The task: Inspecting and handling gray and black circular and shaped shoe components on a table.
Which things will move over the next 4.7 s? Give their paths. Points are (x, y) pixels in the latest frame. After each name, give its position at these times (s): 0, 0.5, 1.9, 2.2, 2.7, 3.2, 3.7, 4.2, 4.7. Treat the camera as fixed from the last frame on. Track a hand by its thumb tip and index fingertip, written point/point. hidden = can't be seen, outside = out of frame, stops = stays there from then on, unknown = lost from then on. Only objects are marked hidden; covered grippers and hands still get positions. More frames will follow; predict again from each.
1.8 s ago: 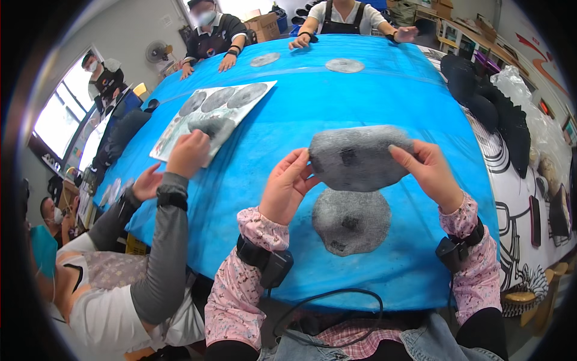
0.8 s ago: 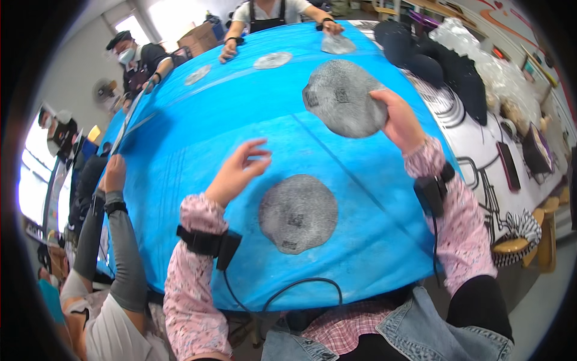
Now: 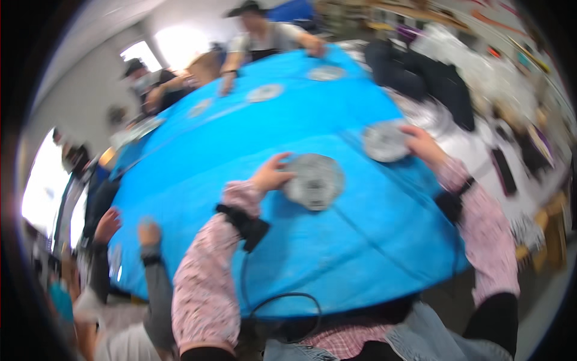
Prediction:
gray round fabric piece: (387, 142) (346, 121) (372, 106) (347, 118) (347, 120) (346, 122) (328, 133) (272, 151) (227, 205)
gray round fabric piece: (312, 181) (309, 183) (301, 192) stops
stack of black shoe pieces: (406, 83) (406, 83) (406, 83) (436, 80) (458, 75) (457, 75) (457, 75) hidden hidden
left hand: (295, 172)/(292, 151) (285, 174)/(279, 161) (309, 148)/(310, 127) (294, 160)/(292, 130) (293, 162)/(293, 135) (288, 156)/(292, 132) (287, 146)/(286, 117) (307, 178)/(297, 145) (311, 203)/(315, 173)
right hand: (405, 141)/(396, 128) (364, 123)/(360, 109) (380, 72)/(384, 74) (393, 66)/(389, 62) (407, 72)/(401, 80) (411, 92)/(411, 94) (437, 162)/(424, 161) (353, 182)/(346, 172) (375, 153)/(377, 144)

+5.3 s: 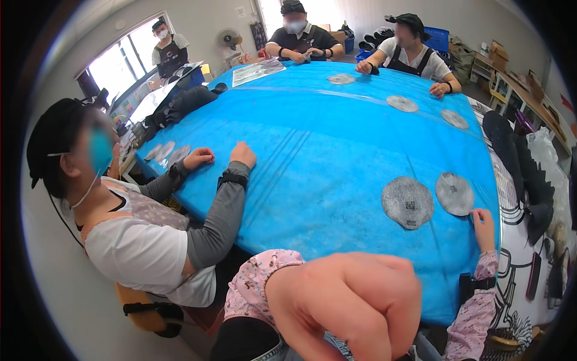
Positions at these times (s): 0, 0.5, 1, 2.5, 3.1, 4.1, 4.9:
left hand: outside outside (361, 135)/(362, 124) (379, 186)/(378, 178) stops
right hand: (473, 212)/(474, 208) (472, 215)/(476, 216) (479, 215)/(479, 213) (485, 221)/(480, 224) stops

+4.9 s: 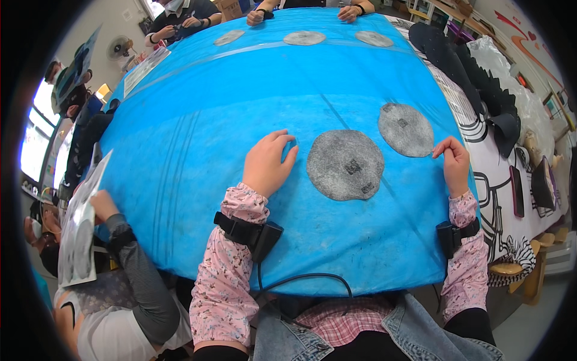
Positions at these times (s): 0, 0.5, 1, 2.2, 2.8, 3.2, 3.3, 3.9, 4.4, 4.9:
left hand: (295, 147)/(291, 138) (283, 151)/(279, 142) (283, 152)/(279, 143) (285, 153)/(280, 144) (186, 188)/(178, 166) (179, 225)/(169, 205) (194, 231)/(184, 212) (204, 244)/(196, 224) (193, 302)/(191, 294) (170, 182)/(168, 180)
right hand: (445, 147)/(439, 152) (442, 147)/(437, 154) (441, 144)/(438, 151) (440, 144)/(437, 151) (242, 163)/(218, 164) (127, 181)/(126, 175) (121, 172)/(123, 166) (134, 163)/(143, 156) (119, 170)/(124, 160) (110, 234)/(105, 212)

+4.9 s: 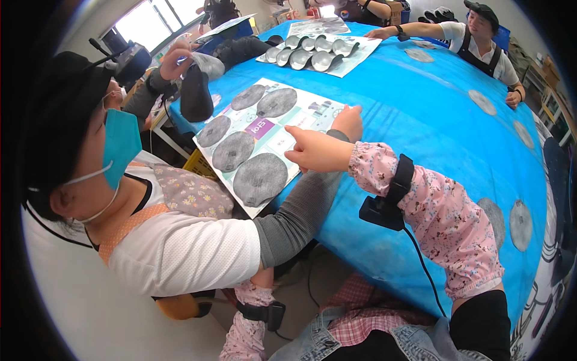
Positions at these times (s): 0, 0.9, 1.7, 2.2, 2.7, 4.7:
gray round piece with black back: (261, 179) (325, 159) (338, 117) (385, 111) (441, 114) (513, 142)
left hand: (353, 141)/(350, 138) (364, 171)/(366, 163) (319, 192)/(326, 187) (295, 195)/(305, 203) (266, 231)/(272, 224) (260, 126)/(259, 112)
right hand: (304, 146)/(302, 123) (336, 176)/(330, 168) (353, 108)/(353, 109) (387, 85)/(387, 88) (455, 94)/(456, 90) (550, 203)/(557, 183)

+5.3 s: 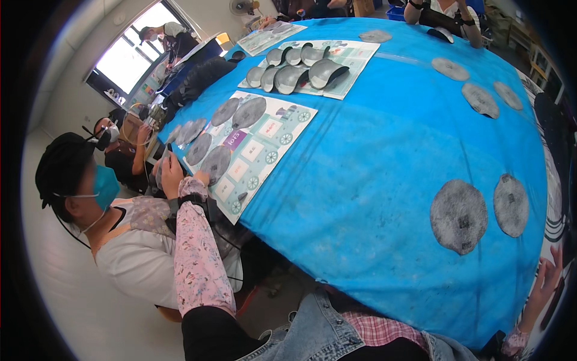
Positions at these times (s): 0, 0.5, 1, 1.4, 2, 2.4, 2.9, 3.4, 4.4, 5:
gray round piece with black back: (215, 164) (231, 164) (219, 165) (219, 153) (248, 99) (462, 60) (442, 92) (445, 100) stops
left hand: (167, 161)/(166, 151) (196, 174)/(188, 178) (203, 166)/(192, 165) (202, 148)/(195, 139) (238, 91)/(240, 85) (421, 35)/(429, 37) (412, 85)/(403, 78) (414, 87)/(410, 81) (361, 94)/(346, 79) (251, 212)/(239, 218)
right hand: (546, 263)/(557, 245) (542, 258)/(554, 238) (543, 252)/(555, 229) (548, 248)/(560, 223) (537, 244)/(553, 219) (530, 295)/(544, 277) (522, 308)/(528, 298) (522, 306)/(529, 296) (524, 302)/(529, 291) (526, 300)/(531, 291)

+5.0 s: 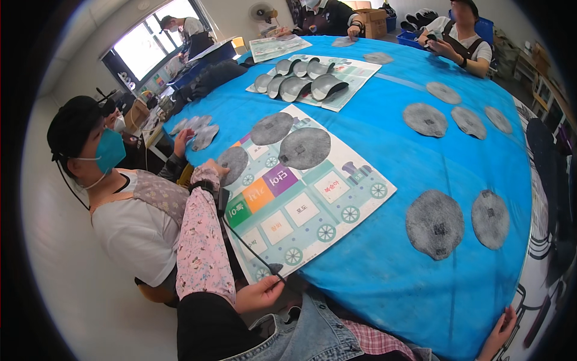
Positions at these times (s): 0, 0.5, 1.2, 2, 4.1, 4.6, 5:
gray round piece with black back: (232, 165) (256, 156) (245, 151) (246, 151) (243, 142) (227, 136) (287, 200)
left hand: (242, 205)/(230, 210) (277, 263)/(288, 263) (265, 272)/(281, 276) (240, 166)/(235, 141) (269, 255)/(276, 256) (273, 247)/(278, 238) (257, 161)/(268, 160)
right hand: (506, 313)/(511, 305) (509, 319)/(515, 311) (505, 319)/(512, 310) (501, 314)/(509, 303) (279, 223)/(289, 197) (282, 219)/(289, 192) (350, 206)/(361, 208)

